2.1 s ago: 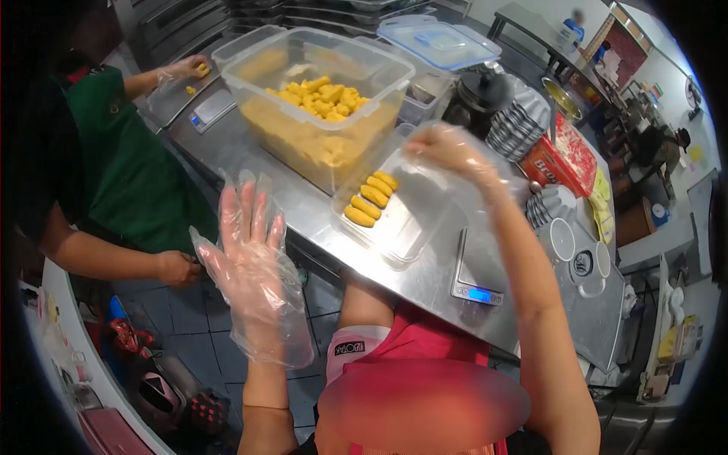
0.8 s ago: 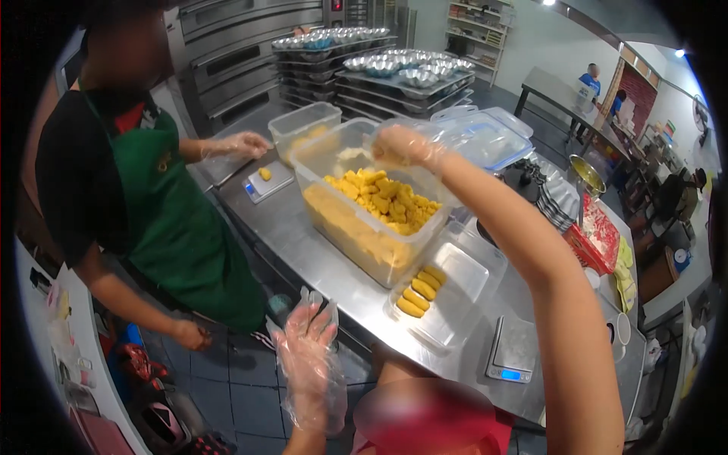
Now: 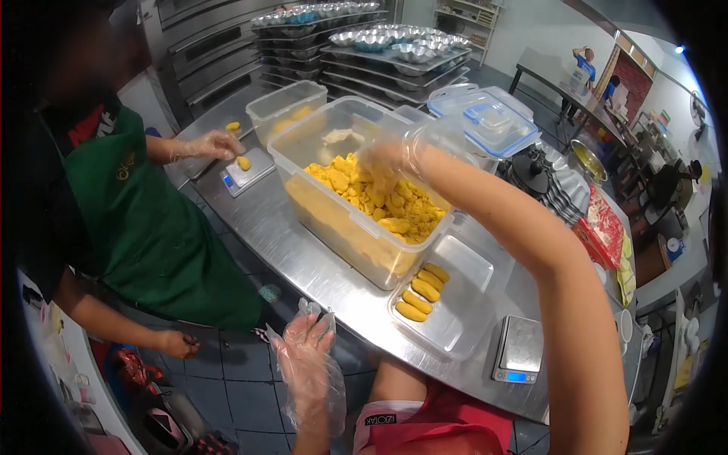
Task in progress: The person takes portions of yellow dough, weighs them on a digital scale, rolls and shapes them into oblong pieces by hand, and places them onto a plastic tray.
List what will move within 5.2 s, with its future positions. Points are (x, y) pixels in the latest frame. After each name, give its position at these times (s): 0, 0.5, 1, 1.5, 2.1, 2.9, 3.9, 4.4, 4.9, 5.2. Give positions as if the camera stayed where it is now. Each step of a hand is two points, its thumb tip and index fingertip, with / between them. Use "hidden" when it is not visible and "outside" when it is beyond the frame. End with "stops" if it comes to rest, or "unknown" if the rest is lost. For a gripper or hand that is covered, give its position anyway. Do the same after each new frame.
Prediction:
yellow dough piece: hidden (423, 131) (540, 328) (509, 328) (482, 369) (499, 362) (533, 360) (520, 353) (530, 364) (534, 359)
left hand: (271, 341)/(299, 317) (359, 348)/(377, 327) (526, 359)/(529, 333) (505, 321)/(514, 314) (473, 345)/(490, 362) (491, 337)/(511, 309) (514, 355)/(536, 315) (508, 347)/(524, 327) (530, 356)/(535, 339) (517, 348)/(541, 322)
right hand: (385, 197)/(378, 183) (420, 160)/(411, 135) (532, 341)/(538, 322) (563, 310)/(563, 298) (565, 280)/(567, 264) (510, 391)/(517, 361) (541, 372)/(546, 353) (568, 368)/(570, 353) (588, 363)/(587, 348) (578, 374)/(584, 354)

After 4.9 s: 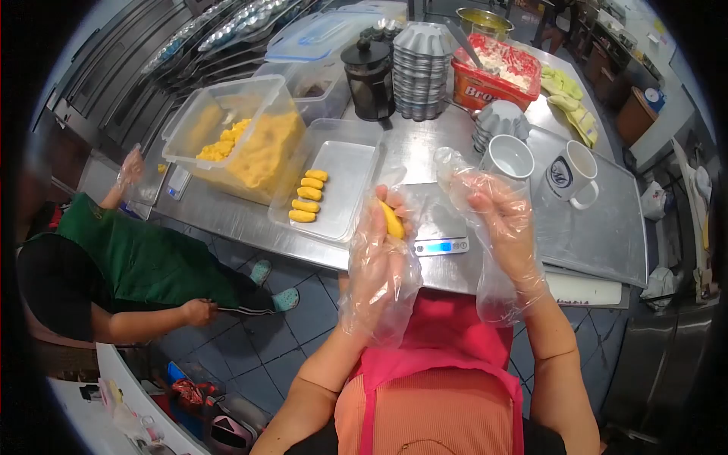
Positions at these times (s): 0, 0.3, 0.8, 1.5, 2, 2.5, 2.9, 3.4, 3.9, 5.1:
yellow dough piece: (390, 220) (394, 213) (406, 206) (422, 197) (429, 211) (429, 211) (420, 212) (372, 220) (321, 231) (326, 170)
left hand: (367, 208)/(387, 192) (342, 203)/(387, 172) (344, 207)/(393, 181) (335, 210)/(371, 175) (254, 219)/(296, 175) unknown
right hand: (467, 198)/(460, 180) (462, 217)/(455, 188) (396, 287)/(382, 233) (427, 215)/(421, 198) (465, 186)/(463, 175) (448, 199)/(448, 189) (431, 210)/(431, 196) (386, 224)/(360, 199) (344, 234)/(326, 219) (435, 192)/(432, 179)

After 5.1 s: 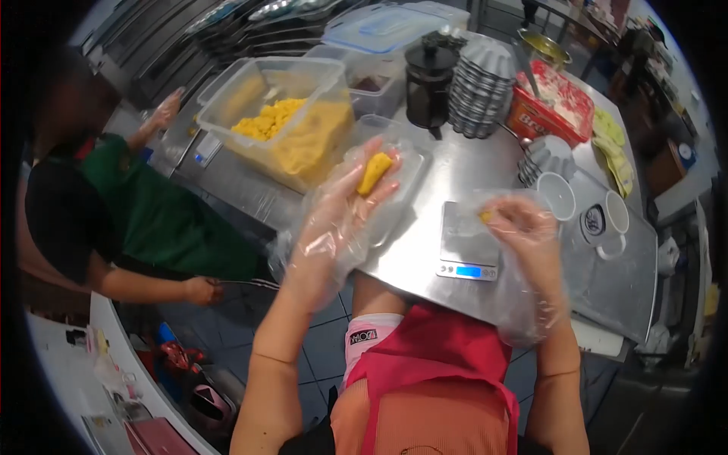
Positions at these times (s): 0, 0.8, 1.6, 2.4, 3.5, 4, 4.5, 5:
yellow dough piece: (374, 173) (425, 199) hidden (358, 161) stops
yellow dough piece: hidden hidden hidden hidden (249, 89) (380, 221) (432, 227) (500, 234)
left hand: (357, 160)/(378, 145) (420, 195)/(434, 170) (385, 169)/(390, 163) (323, 315)/(352, 305) (272, 259)/(291, 241) (345, 195)/(384, 179) (484, 232)/(488, 210) (445, 182)/(458, 176)
right hand: (488, 224)/(486, 209) (454, 234)/(447, 215) (507, 225)/(510, 211) (248, 50)/(245, 33) (245, 86)/(252, 74) (425, 146)/(420, 143) (602, 217)/(594, 200) (559, 223)/(553, 210)

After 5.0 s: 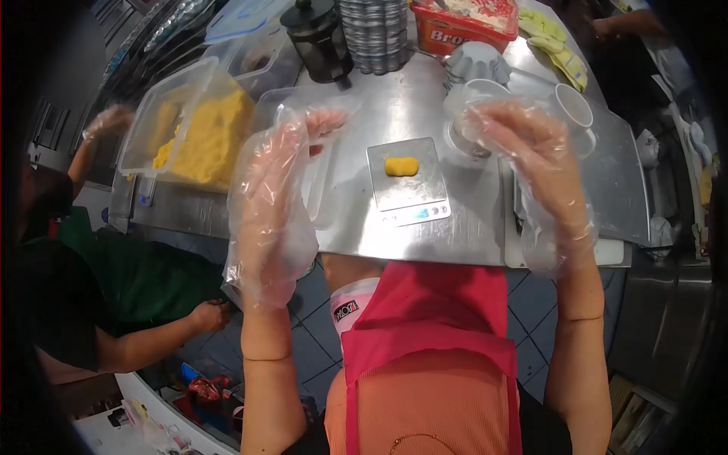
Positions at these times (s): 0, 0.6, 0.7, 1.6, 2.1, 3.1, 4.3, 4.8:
yellow dough piece: (400, 166) (391, 169) (393, 167) (279, 229) (248, 238) (198, 238) (243, 215) (242, 226)
left hand: (294, 133)/(325, 118) (266, 170)/(292, 147) (257, 174)/(285, 153) (277, 219)/(301, 207) (278, 261)/(271, 226) (193, 242)/(212, 211) (264, 235)/(253, 205) (233, 218)/(259, 191)
right hand: (488, 129)/(477, 116) (401, 177)/(391, 154) (405, 176)/(392, 152) (325, 225)/(295, 201) (286, 208)/(273, 198) (205, 180)/(187, 157) (282, 212)/(260, 167) (322, 174)/(304, 127)

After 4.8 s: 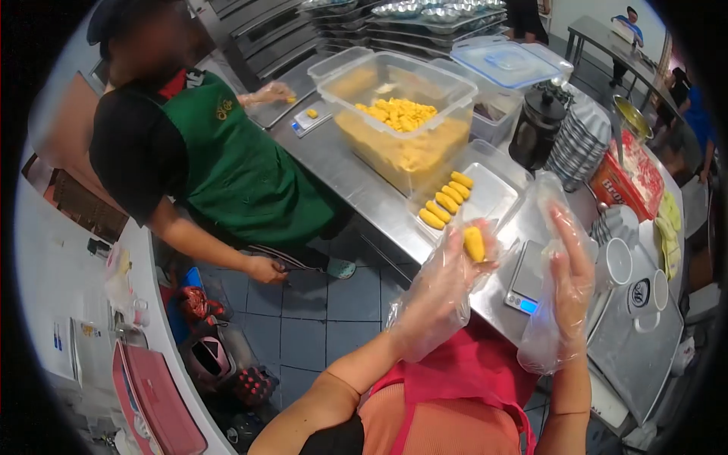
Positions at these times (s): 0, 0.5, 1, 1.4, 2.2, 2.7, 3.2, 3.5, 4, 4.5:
yellow dough piece: (474, 242) (486, 256) hidden hidden (537, 246) (499, 255) (478, 257) (481, 203) (470, 173) (469, 171)
left hand: (460, 228)/(483, 224) (466, 252)/(477, 233) (441, 227)/(487, 215) (422, 227)/(478, 210) (408, 228)/(469, 201) (467, 250)/(505, 251) (475, 256)/(497, 243) (427, 226)/(462, 212) (332, 226)/(363, 205) (356, 219)/(389, 201)
right hand: (550, 252)/(553, 214) (481, 274)/(486, 236) (440, 334)/(441, 276) (445, 322)/(457, 255) (538, 266)/(539, 242) (511, 280)/(512, 243) (492, 290)/(488, 256) (485, 216)/(482, 198) (471, 157)/(473, 155) (462, 172)/(476, 173)

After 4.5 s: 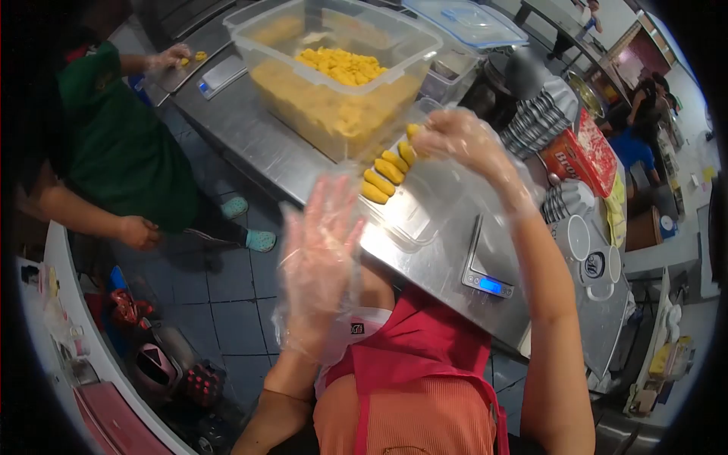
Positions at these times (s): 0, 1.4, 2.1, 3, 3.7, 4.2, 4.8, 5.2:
yellow dough piece: hidden (399, 228) (426, 123) hidden (434, 137) (434, 137) (434, 137) hidden
yellow dough piece: (406, 152) (406, 152) (406, 152) (406, 152) hidden hidden (406, 208) (405, 142)
left hand: (286, 210)/(326, 178) (340, 218)/(405, 178) (232, 228)/(290, 170) unknown
right hand: (418, 139)/(432, 140) (489, 240)/(482, 190) (430, 124)/(437, 120) (409, 149)/(416, 143) (389, 263)/(386, 216) (395, 280)/(385, 238) (426, 229)/(418, 201) (413, 144)/(422, 142)

